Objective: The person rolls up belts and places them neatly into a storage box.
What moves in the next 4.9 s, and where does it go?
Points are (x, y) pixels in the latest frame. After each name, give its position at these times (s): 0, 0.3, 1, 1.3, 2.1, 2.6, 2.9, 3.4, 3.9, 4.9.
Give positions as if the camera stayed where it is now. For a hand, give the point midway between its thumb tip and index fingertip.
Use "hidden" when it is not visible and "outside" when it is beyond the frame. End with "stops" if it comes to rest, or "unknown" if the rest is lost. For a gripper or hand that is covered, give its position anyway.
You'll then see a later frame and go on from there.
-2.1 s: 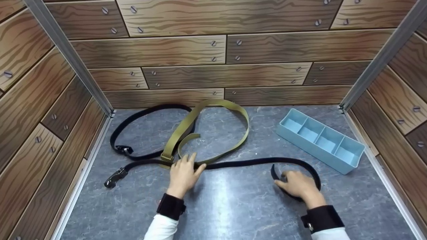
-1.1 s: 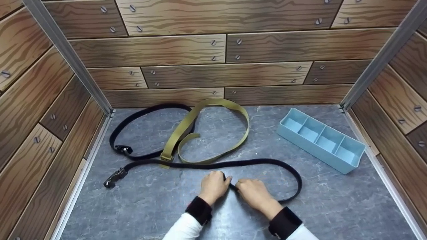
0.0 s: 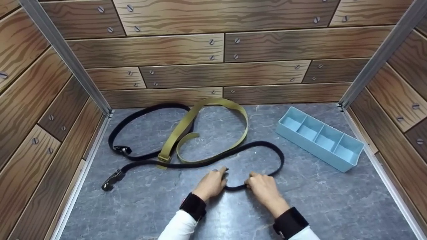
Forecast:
left hand: (234, 176) (244, 185) (244, 190) (242, 188) (243, 185) (235, 183) stops
right hand: (252, 186) (250, 186) (249, 188) (248, 189) (246, 188) (243, 188) (241, 189) (241, 190) stops

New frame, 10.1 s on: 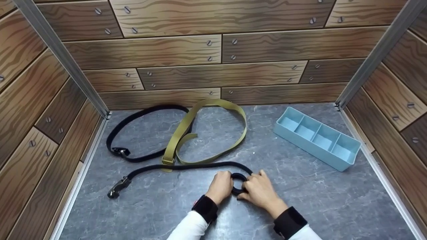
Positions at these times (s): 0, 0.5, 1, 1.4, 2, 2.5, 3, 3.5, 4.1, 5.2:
black belt with metal buckle: (215, 165) (215, 163) (216, 164) (217, 164) (217, 166) (220, 164) (222, 162) (225, 162) (228, 161) (231, 162)

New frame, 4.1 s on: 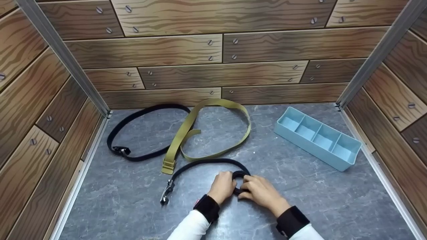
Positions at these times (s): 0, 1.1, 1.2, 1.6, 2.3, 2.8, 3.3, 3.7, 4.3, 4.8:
black belt with metal buckle: (228, 161) (231, 162) (231, 162) (232, 163) (233, 165) (235, 167) (235, 172) stops

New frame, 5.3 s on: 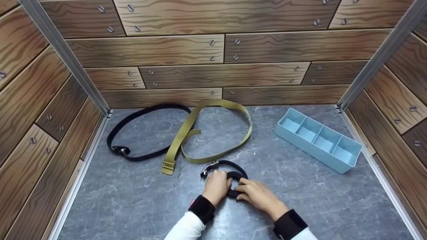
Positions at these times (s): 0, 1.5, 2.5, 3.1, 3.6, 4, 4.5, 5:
left hand: (234, 180) (231, 182) (230, 180) (235, 177) (237, 171) (237, 167) (235, 170) (240, 166)
right hand: (241, 197) (240, 199) (240, 186) (247, 172) (247, 169) (245, 166) (247, 166) (247, 169)

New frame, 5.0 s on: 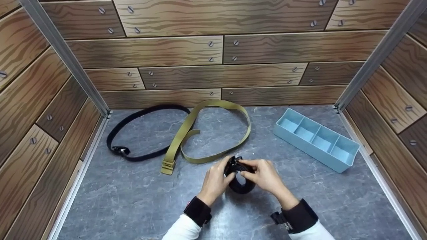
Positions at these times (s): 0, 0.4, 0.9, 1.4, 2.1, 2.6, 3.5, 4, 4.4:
black belt with metal buckle: (240, 175) (240, 175) (241, 178) (259, 174) (319, 143) (346, 140) (342, 146) stops
left hand: (239, 165) (238, 165) (241, 169) (233, 177) (229, 180) stops
right hand: (246, 168) (246, 167) (248, 171) (266, 169) (329, 140) (355, 137) (344, 150) (344, 148) (329, 146)

